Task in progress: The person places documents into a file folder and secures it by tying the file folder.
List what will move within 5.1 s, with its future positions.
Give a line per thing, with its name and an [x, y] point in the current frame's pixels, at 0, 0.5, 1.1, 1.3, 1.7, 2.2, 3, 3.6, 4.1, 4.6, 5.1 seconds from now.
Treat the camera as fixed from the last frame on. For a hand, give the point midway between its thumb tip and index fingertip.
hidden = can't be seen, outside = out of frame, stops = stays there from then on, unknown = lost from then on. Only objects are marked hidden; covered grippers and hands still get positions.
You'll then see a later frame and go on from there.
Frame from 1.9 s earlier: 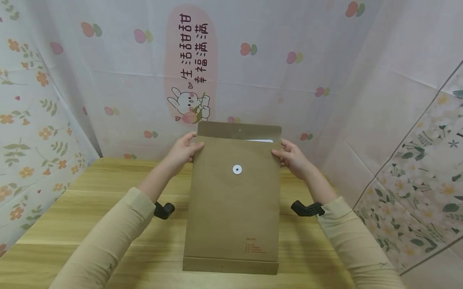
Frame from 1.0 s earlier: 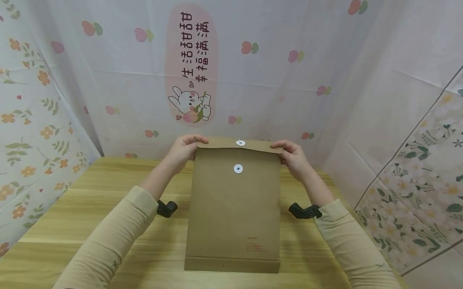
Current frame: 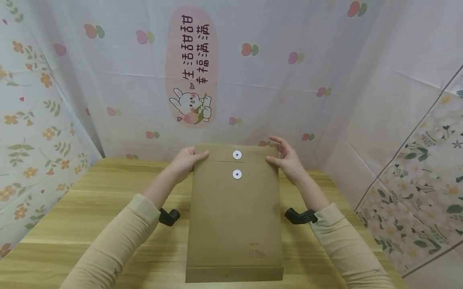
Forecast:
brown paper file folder with string tie: [235, 208] [237, 207] [239, 207] [239, 206] [238, 205] [237, 205] [234, 204] [234, 203] [239, 196] [243, 180] [254, 203]
left hand: [211, 154] [213, 151] [216, 150] [216, 150] [216, 149] [213, 149] [208, 148] [207, 146] [202, 144] [189, 153] [201, 182]
right hand: [269, 147] [254, 142] [238, 142] [241, 140] [244, 165] [239, 224] [246, 239] [269, 219] [285, 214] [300, 203] unknown

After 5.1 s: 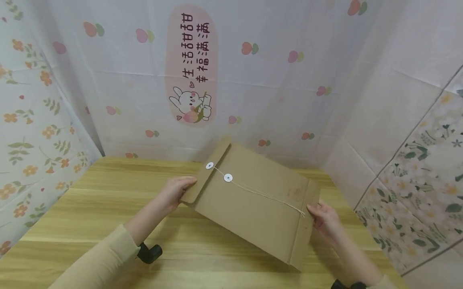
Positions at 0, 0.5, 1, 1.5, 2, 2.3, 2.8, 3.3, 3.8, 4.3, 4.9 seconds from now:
brown paper file folder with string tie: [253, 201] [267, 220] [275, 224] [276, 225] stops
left hand: [201, 180] [208, 221] [222, 235] [226, 235] [228, 235] [229, 234] [232, 223] [234, 218] unknown

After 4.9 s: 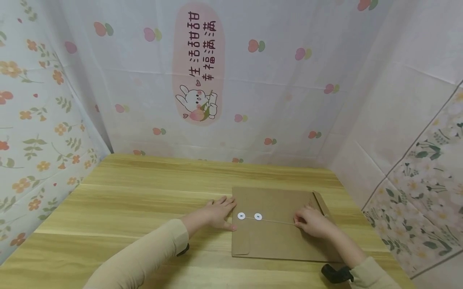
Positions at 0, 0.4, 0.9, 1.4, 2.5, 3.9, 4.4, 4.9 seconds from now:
right hand: [299, 225] [299, 220] [290, 206] [270, 194] [240, 193] [246, 193] stops

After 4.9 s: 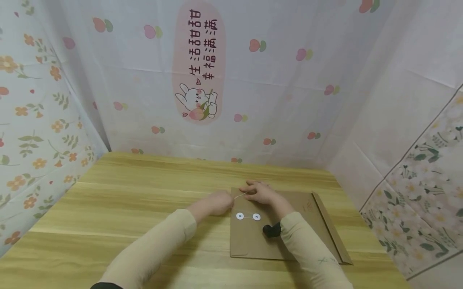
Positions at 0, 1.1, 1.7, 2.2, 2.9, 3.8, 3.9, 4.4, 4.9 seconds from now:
left hand: [234, 209] [230, 225] [237, 232] [233, 235] [233, 249] [243, 266] [240, 259] [230, 229] [237, 209]

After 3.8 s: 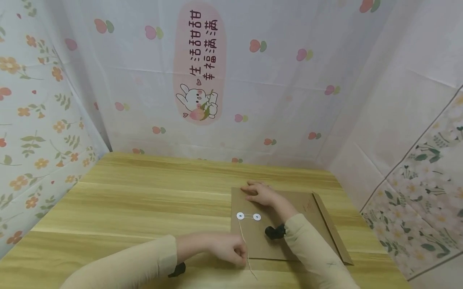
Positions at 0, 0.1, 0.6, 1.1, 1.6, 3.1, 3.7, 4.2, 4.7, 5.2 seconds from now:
left hand: [244, 266] [240, 259] [230, 229] [237, 209] [239, 210] unknown
right hand: [246, 194] [246, 194] [254, 201] [252, 231] [246, 249] [274, 241] [285, 234] [288, 222] [274, 203] [251, 197]

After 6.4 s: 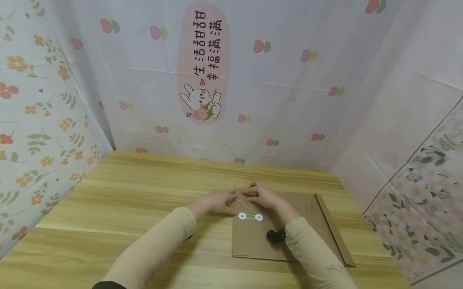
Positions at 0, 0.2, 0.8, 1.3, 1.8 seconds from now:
left hand: [240, 206] [240, 205] [238, 205] [234, 216] [241, 223]

